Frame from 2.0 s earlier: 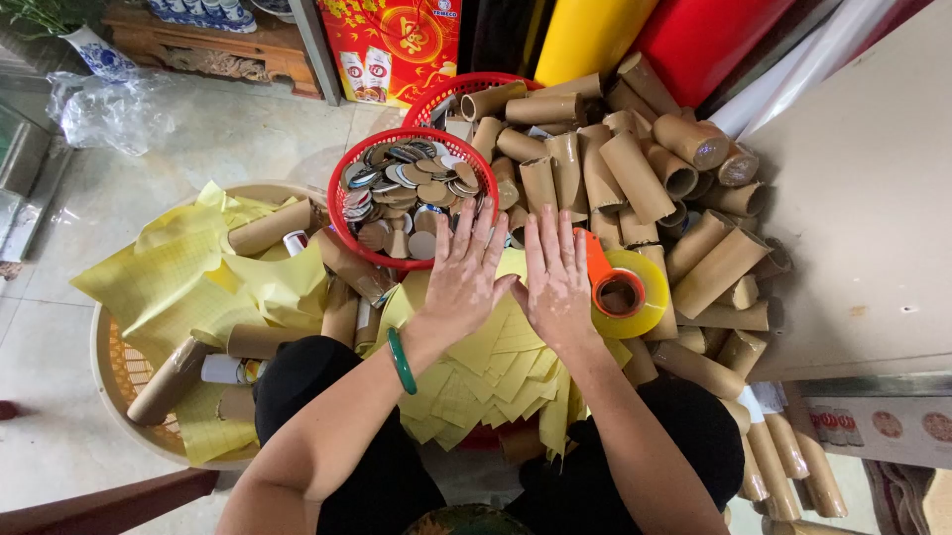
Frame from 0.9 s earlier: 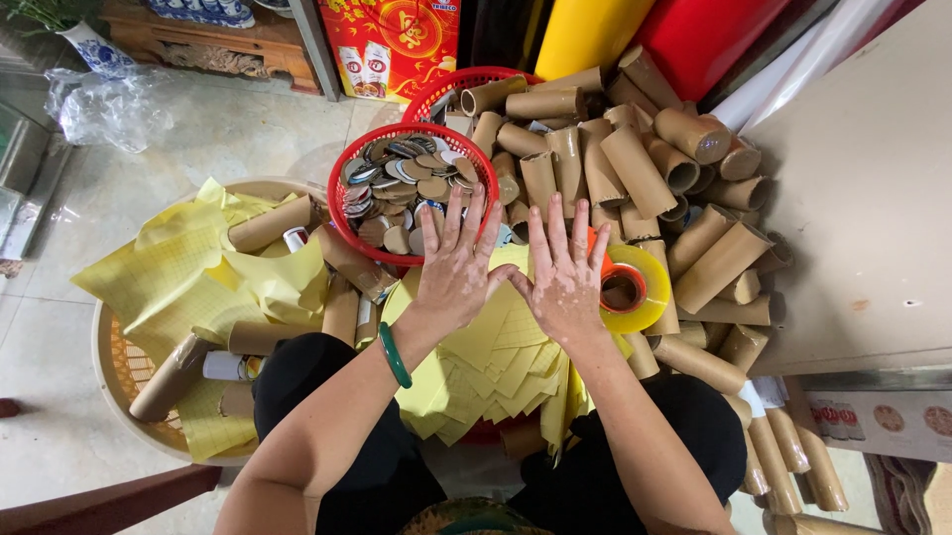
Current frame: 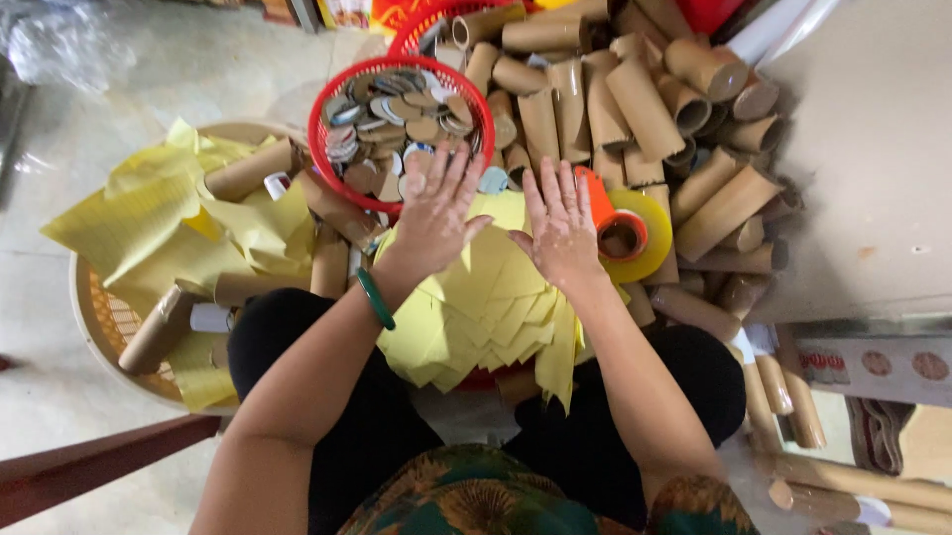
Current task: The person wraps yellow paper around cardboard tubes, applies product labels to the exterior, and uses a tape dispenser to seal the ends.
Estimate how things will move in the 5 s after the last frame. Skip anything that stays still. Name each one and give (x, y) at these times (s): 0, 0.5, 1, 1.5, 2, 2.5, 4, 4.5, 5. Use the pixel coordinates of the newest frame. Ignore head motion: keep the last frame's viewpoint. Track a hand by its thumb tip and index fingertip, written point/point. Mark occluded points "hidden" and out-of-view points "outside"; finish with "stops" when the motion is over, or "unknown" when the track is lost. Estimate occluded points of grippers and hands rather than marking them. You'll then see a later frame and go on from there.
brown cardboard tube: (338, 211) (338, 211) (325, 193) (388, 240) (410, 247) (409, 238) (412, 288) stops
white shipping label: hidden hidden hidden hidden hidden hidden (508, 249) (466, 260) (417, 233)
red shiny sticker roll: hidden hidden hidden (337, 188) (337, 188) (329, 184) (403, 234) (370, 253) (370, 253)
left hand: (492, 221)/(477, 156) (424, 300)/(415, 256) (373, 214)/(320, 216) (440, 281)/(405, 252) (416, 267)/(412, 257) (369, 201)/(339, 198) (419, 264)/(405, 259) (450, 270)/(432, 253) (410, 235)/(408, 214)
right hand: (511, 236)/(530, 171) (448, 292)/(442, 245) (433, 296)/(430, 253) (515, 253)/(513, 229) (436, 285)/(434, 252) (430, 275)/(437, 244) (509, 240)/(510, 230) (477, 254)/(471, 230) (465, 256)/(464, 252)

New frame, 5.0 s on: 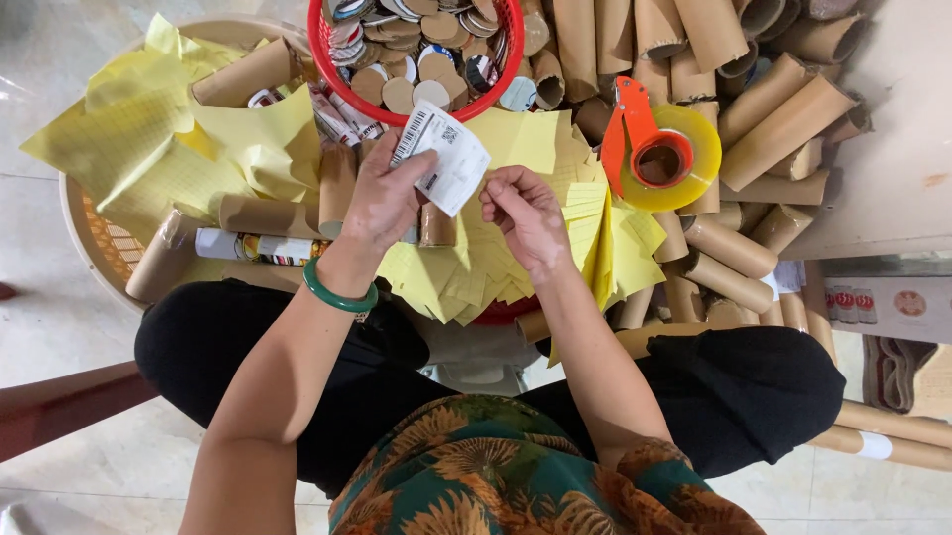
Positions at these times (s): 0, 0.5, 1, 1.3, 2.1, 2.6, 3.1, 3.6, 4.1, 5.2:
brown cardboard tube: (437, 220) (437, 220) (437, 220) (437, 220) (437, 220) (437, 220) (437, 220) (437, 220) (435, 182) (479, 195)
white shipping label: (440, 156) (442, 166) (433, 159) (432, 163) (443, 178) (449, 186) (440, 174) (457, 192) (464, 198) (485, 200)
left hand: (432, 159)/(428, 132) (432, 156)/(435, 129) (449, 172)/(455, 160) (446, 174)/(455, 161) (466, 198)/(465, 190) (296, 118)/(307, 120) (451, 181)/(472, 179) (427, 204)/(417, 184) (461, 239)/(418, 179) (434, 227)/(399, 175)
right hand: (495, 183)/(493, 178) (483, 183)/(486, 186) (483, 185)/(485, 186) (485, 188)/(479, 192) (477, 199)/(480, 200) (505, 225)/(506, 223) (467, 199)/(461, 191) (477, 191)/(477, 187) (482, 196)/(484, 191) (502, 181)/(521, 175)

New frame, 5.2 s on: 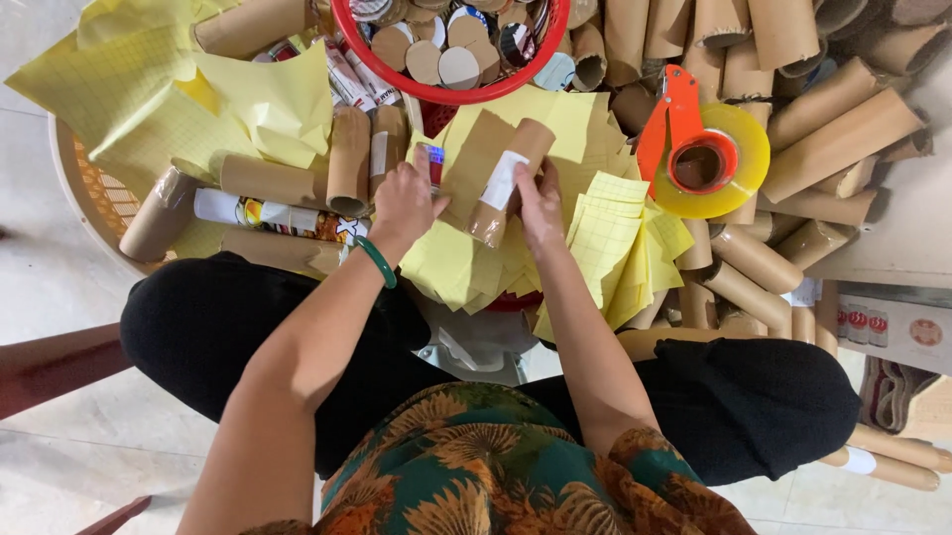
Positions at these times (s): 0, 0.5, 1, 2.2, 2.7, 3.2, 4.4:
brown cardboard tube: (510, 181) (487, 138) stops
white shipping label: (504, 180) (494, 175) (476, 165) stops
red shiny sticker roll: (430, 166) (472, 176) (472, 169) (458, 145) (462, 174) (447, 160) (530, 203)
yellow paper sheet: hidden (541, 155) (541, 155) (541, 155) (527, 151) (555, 131) (520, 155)
left hand: (447, 203)/(414, 144) (461, 174)/(470, 169) (460, 153)/(471, 149) (439, 128)/(447, 127) (463, 163)/(460, 154) (460, 156)/(452, 143) (517, 249)/(513, 179)
right hand: (525, 161)/(543, 155) (470, 188)/(467, 172) (476, 200)/(476, 184) (516, 191)/(577, 141) (525, 176)/(573, 142) (621, 153)/(618, 155) (541, 198)/(556, 182)

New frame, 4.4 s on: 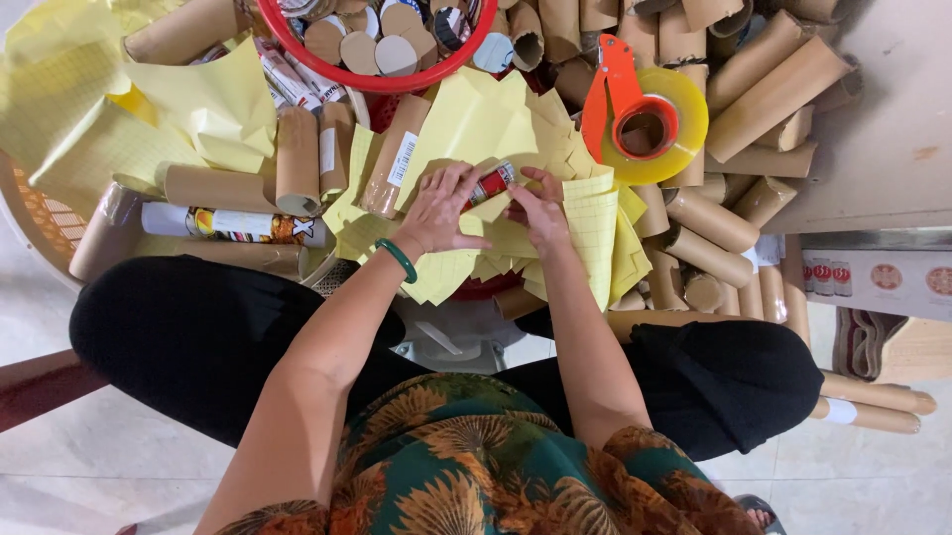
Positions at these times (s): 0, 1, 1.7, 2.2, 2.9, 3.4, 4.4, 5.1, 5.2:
brown cardboard tube: (396, 156) (396, 156) (396, 156) (396, 156) (396, 156) (396, 156) (407, 179) (460, 175) (463, 175)
white shipping label: (402, 158) (402, 158) (402, 158) (402, 158) (402, 158) (402, 158) (425, 161) hidden hidden
yellow paper sheet: (476, 141) (481, 118) (388, 122) (360, 122) (378, 168) (349, 152) (257, 129) (432, 122) (454, 144)
left hand: (489, 237)/(480, 168) (462, 167)/(458, 167) (439, 151)/(438, 133) (428, 139)/(419, 111) (370, 117)/(388, 121) (372, 123)/(382, 128) (299, 112)/(288, 106) (468, 152)/(440, 106) (479, 169)/(468, 133)
right hand: (510, 185)/(524, 168) (504, 161)/(514, 136) (445, 187)/(473, 155) (450, 183)/(471, 148) (452, 185)/(437, 164) (421, 174)/(425, 170) (409, 166)/(450, 139) (439, 190)/(462, 129) (450, 188)/(470, 135)

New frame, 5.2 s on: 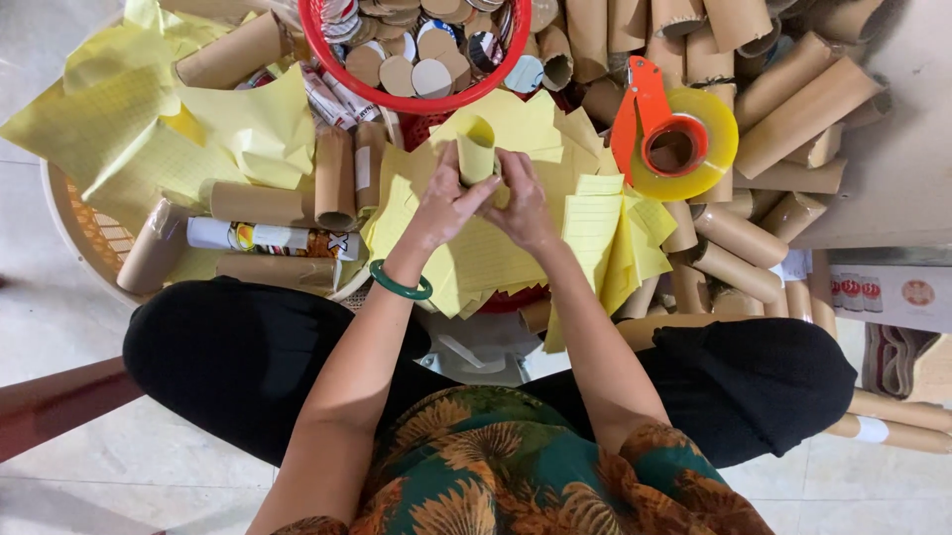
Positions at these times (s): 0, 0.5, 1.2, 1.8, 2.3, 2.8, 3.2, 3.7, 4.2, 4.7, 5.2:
brown cardboard tube: (485, 181) (491, 181) (485, 199) (501, 196) (520, 190) (524, 205) (507, 193) (494, 176) (486, 202) (481, 186) (497, 180)
yellow paper sheet: (476, 153) (494, 174) (491, 192) (503, 189) (516, 185) hidden hidden hidden (491, 200) (483, 180) (501, 175)
orange tape dispenser: (669, 135) (669, 135) (669, 135) (669, 135) (669, 135) (669, 135) (669, 135) (679, 128) (670, 133) (645, 113) (789, 34)
yellow paper sheet: hidden hidden hidden hidden hidden (602, 275) (602, 275) (602, 275) (602, 275) (594, 273) (689, 146)
left hand: (498, 179)/(488, 144) (515, 206)/(495, 145) (482, 198)/(489, 169) (487, 199)/(491, 165) (513, 194)/(509, 162) (502, 242)/(496, 188) (495, 230)/(483, 182) (490, 220)/(462, 172) (495, 221)/(468, 179) (491, 211)/(460, 168) (499, 206)/(468, 160)
right hand: (470, 198)/(490, 146) (504, 197)/(505, 186) (505, 197)/(498, 175) (505, 189)/(515, 178) (537, 174)/(537, 174) (559, 175)/(554, 169) (571, 169)/(563, 157) (606, 160)/(674, 102) (595, 172)/(665, 107) (594, 167)/(659, 91) (761, 97)/(821, 36)

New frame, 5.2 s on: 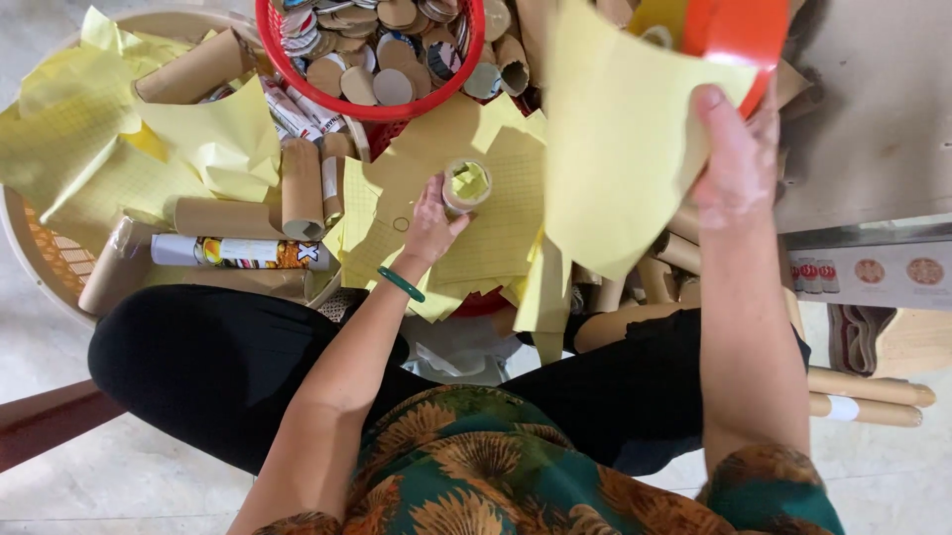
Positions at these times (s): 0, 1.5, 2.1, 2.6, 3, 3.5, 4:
brown cardboard tube: (466, 187) (478, 200) (484, 193) stops
yellow paper sheet: (469, 181) (478, 200) (482, 196) (482, 196) hidden hidden hidden
orange tape dispenser: (714, 37) (620, 87) (595, 157) (600, 180) stops
yellow paper sheet: (625, 141) (552, 248) stops
red and white cardboard disc: hidden hidden hidden (388, 83) (482, 188) (478, 184) (472, 187)
left hand: (472, 214)/(440, 170) (477, 230)/(452, 177) (381, 92)/(375, 71) (410, 65)/(412, 75) (467, 211)/(478, 195) (474, 211)/(467, 179) (455, 177)/(459, 165)
right hand: (700, 97)/(752, 40) (623, 139)/(634, 111) (595, 194)/(611, 139) (605, 216)/(619, 162) (609, 220)/(623, 167) (604, 224)/(615, 171) (606, 224)/(616, 171)

